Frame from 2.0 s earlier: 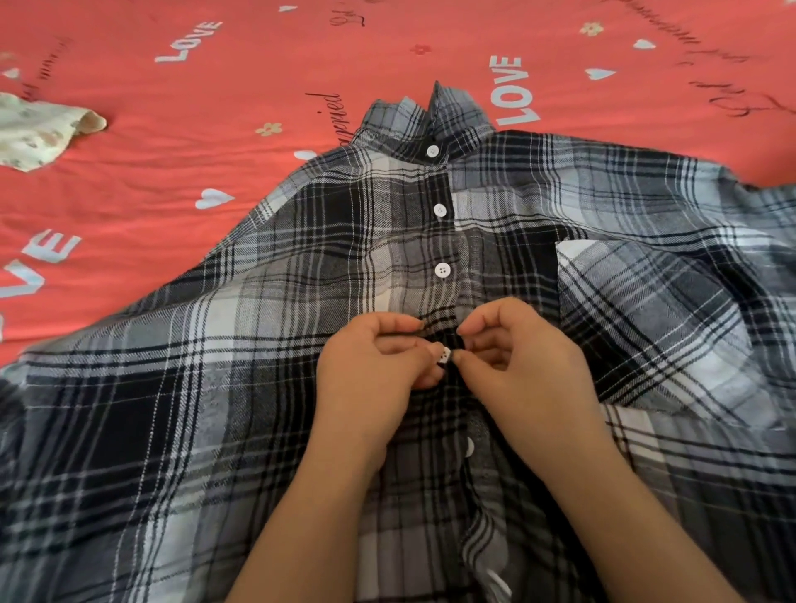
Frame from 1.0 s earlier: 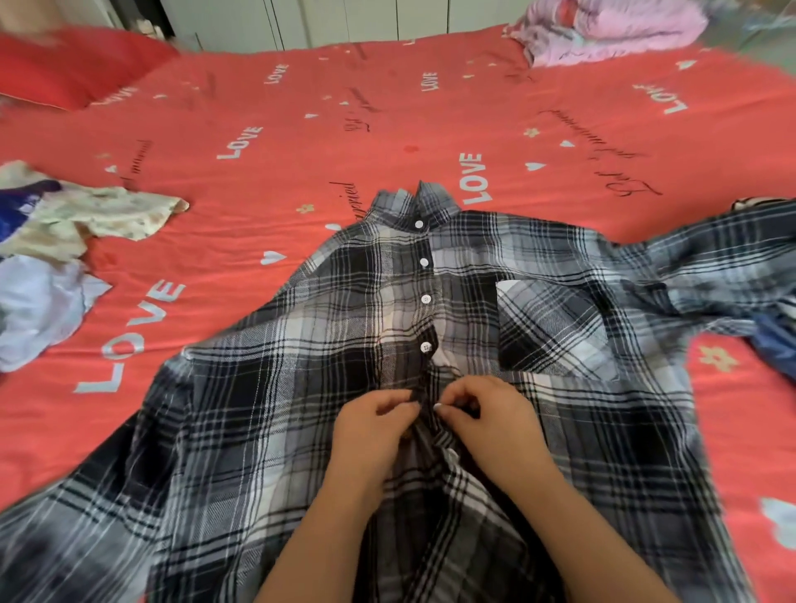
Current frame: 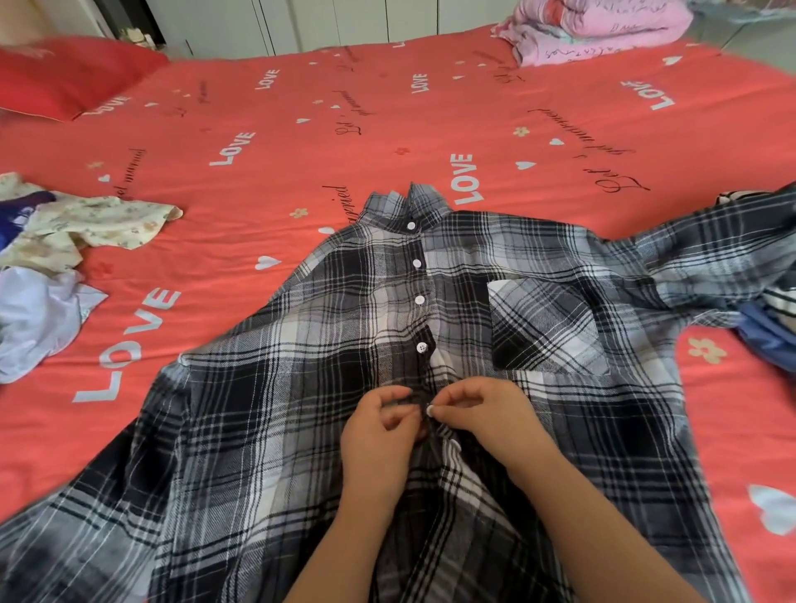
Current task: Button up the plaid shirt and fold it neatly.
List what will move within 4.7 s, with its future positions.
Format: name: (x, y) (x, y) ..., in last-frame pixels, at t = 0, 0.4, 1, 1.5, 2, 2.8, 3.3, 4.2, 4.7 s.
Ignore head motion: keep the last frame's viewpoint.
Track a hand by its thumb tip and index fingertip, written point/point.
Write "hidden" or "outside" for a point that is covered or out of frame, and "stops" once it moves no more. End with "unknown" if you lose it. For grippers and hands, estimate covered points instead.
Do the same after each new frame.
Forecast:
black and gray plaid shirt: (417, 392) (416, 390) (418, 391) (422, 432) (418, 478) (415, 523) (424, 456) (430, 463) (433, 455)
left hand: (417, 410)/(412, 391) (435, 409)/(435, 409) (432, 413)/(437, 417) (422, 510)/(425, 495) outside/(404, 558) (407, 578)/(415, 581) (426, 511)/(422, 496) (457, 517)/(476, 529) (467, 513)/(469, 502)
right hand: (423, 412)/(430, 410) (438, 415)/(440, 412) (441, 416)/(443, 402) (481, 580)/(497, 566) outside outside (469, 521)/(465, 511) (476, 529)/(484, 519) (475, 513)/(480, 512)

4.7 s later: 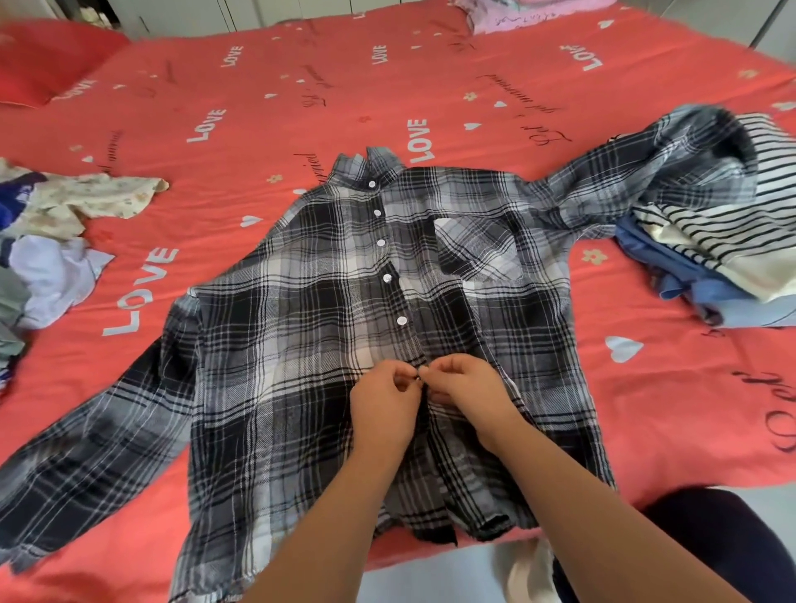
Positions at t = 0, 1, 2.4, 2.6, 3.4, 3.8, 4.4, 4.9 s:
black and gray plaid shirt: (388, 336) (380, 347) (386, 387) (389, 375) (390, 375) (384, 372) (403, 275) (418, 261)
left hand: (413, 371)/(415, 365) (355, 497)/(326, 451) (453, 548)/(443, 494) (448, 544)/(438, 496) (461, 483)/(466, 455) (499, 369)/(495, 353) (554, 267)/(530, 241) (421, 203)/(473, 207)
right hand: (419, 372)/(423, 371) (517, 440)/(512, 422) (476, 538)/(475, 502) (503, 522)/(477, 475) (507, 476)/(489, 439) (550, 364)/(525, 360) (701, 177)/(751, 141) (485, 194)/(442, 154)

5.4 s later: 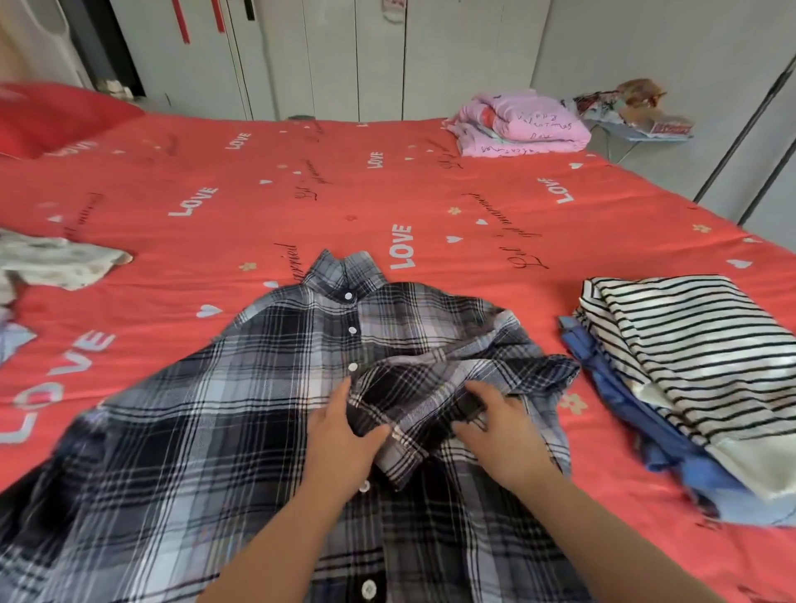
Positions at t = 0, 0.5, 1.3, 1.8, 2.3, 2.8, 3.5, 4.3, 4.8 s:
black and gray plaid shirt: (336, 454) (337, 478) (310, 515) (285, 513) (246, 519) (190, 542) (326, 485) (337, 479) (351, 451)
left hand: (388, 421)/(350, 373) (222, 425)/(252, 379) (101, 559)/(111, 500) outside outside outside (382, 308)/(378, 251) (131, 425)/(145, 404) (228, 336)/(229, 313)
right hand: (451, 421)/(462, 376) (451, 445)/(434, 451) (223, 482)/(222, 433) (192, 522)/(206, 470) (41, 563)/(56, 506) outside (419, 460)/(411, 438) (467, 426)/(442, 403) (444, 333)/(433, 323)

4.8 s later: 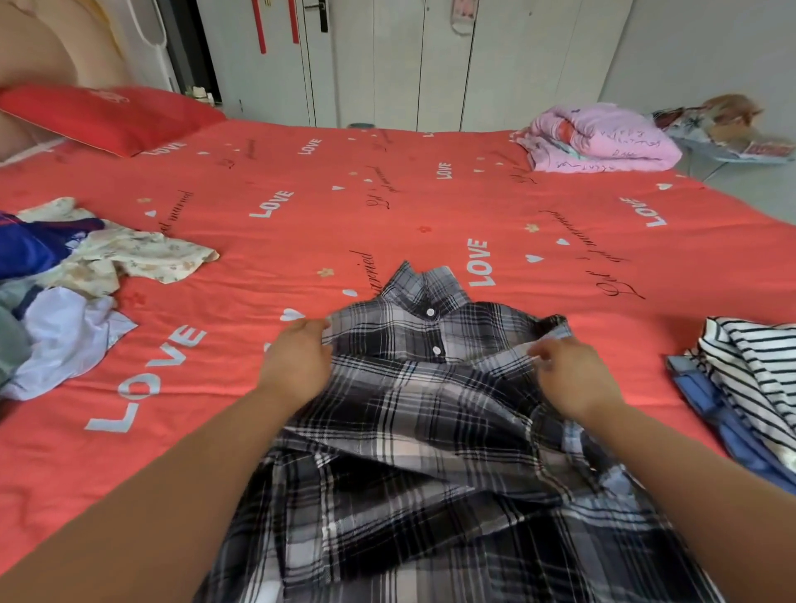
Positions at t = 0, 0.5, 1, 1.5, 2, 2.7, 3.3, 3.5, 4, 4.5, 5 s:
black and gray plaid shirt: (442, 479) (426, 426) (437, 428) outside outside outside (445, 555) (450, 550) (449, 570) outside outside
left hand: (322, 344)/(323, 320) (353, 313)/(336, 306) (331, 260)/(327, 263) outside outside (324, 494)/(317, 432) (301, 380)/(276, 338) (278, 405)/(253, 399) (242, 454)/(190, 444) (213, 522)/(176, 496) (295, 584)/(275, 509)
right hand: (546, 363)/(530, 349) (489, 319)/(505, 305) (536, 287)/(540, 278) outside outside (633, 488)/(606, 444) (594, 391)/(604, 360) (600, 410)/(598, 394) (608, 437)/(644, 438) (646, 526)/(671, 501) (609, 602)/(600, 540)

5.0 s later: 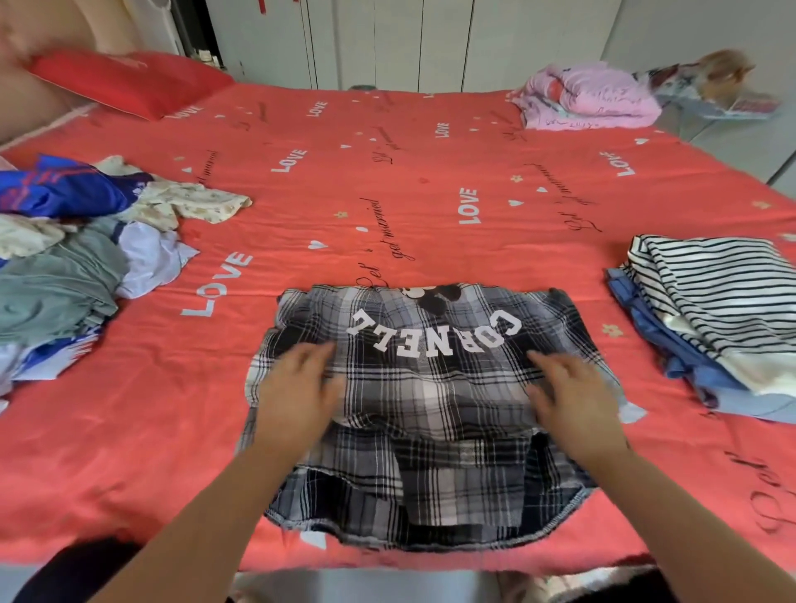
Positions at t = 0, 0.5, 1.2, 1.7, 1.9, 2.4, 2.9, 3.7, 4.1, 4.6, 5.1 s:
black and gray plaid shirt: (429, 408) (411, 404) (421, 379) (334, 403) (331, 408) (340, 404) (358, 400) (352, 410) (348, 414) (346, 417) (340, 400)
left hand: (341, 374)/(325, 340) (500, 373)/(497, 340) (523, 294)/(522, 251) (279, 362)/(234, 355) (287, 386)/(254, 348) (270, 301)/(257, 304) (287, 291)/(290, 271) (247, 381)/(240, 369) (252, 423)/(234, 397) (305, 478)/(315, 440) (319, 529)/(328, 455)
right hand: (532, 388)/(533, 365) (576, 412)/(620, 397) (530, 357)/(516, 333) (319, 440)/(311, 425) (358, 483)/(363, 441) (373, 288)/(382, 267) (422, 284)/(417, 279) (420, 383)/(410, 361) (414, 431)/(412, 388) (466, 546)/(415, 475) (423, 462)/(394, 432)

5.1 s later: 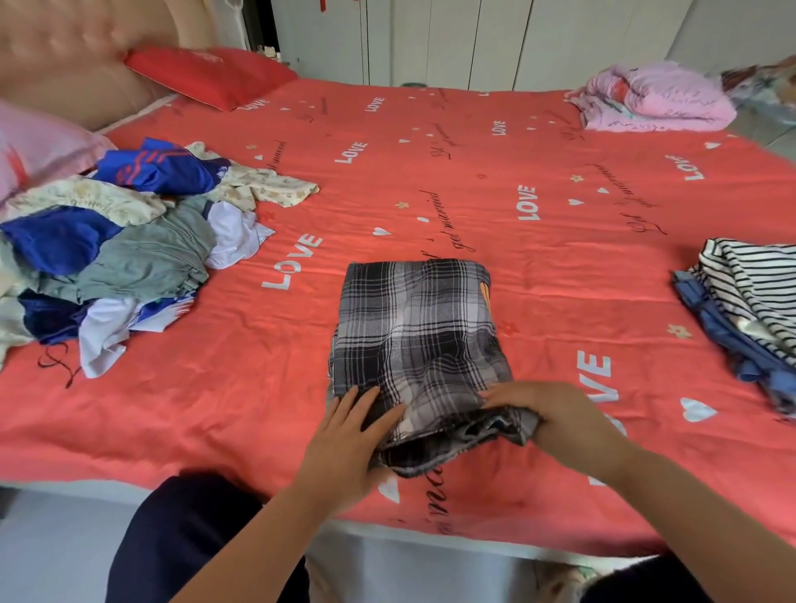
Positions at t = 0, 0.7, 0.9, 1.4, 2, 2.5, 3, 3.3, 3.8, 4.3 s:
black and gray plaid shirt: (420, 367) (425, 320) (427, 319) (419, 329) (420, 332) (494, 375) (514, 368) (663, 321) outside outside
left hand: (395, 480)/(402, 418) (369, 284)/(368, 296) (376, 285)/(371, 296) (426, 296)/(411, 277) (404, 304)/(388, 285) (467, 351)/(428, 322) (503, 344)/(466, 308) (651, 299)/(605, 258) outside outside
right hand: (501, 426)/(476, 396) (482, 274)/(490, 275) (480, 253)/(485, 230) (436, 303)/(434, 297) (437, 302)/(455, 294) (531, 363)/(555, 338) (571, 359)/(551, 330) (738, 310)/(720, 276) outside outside

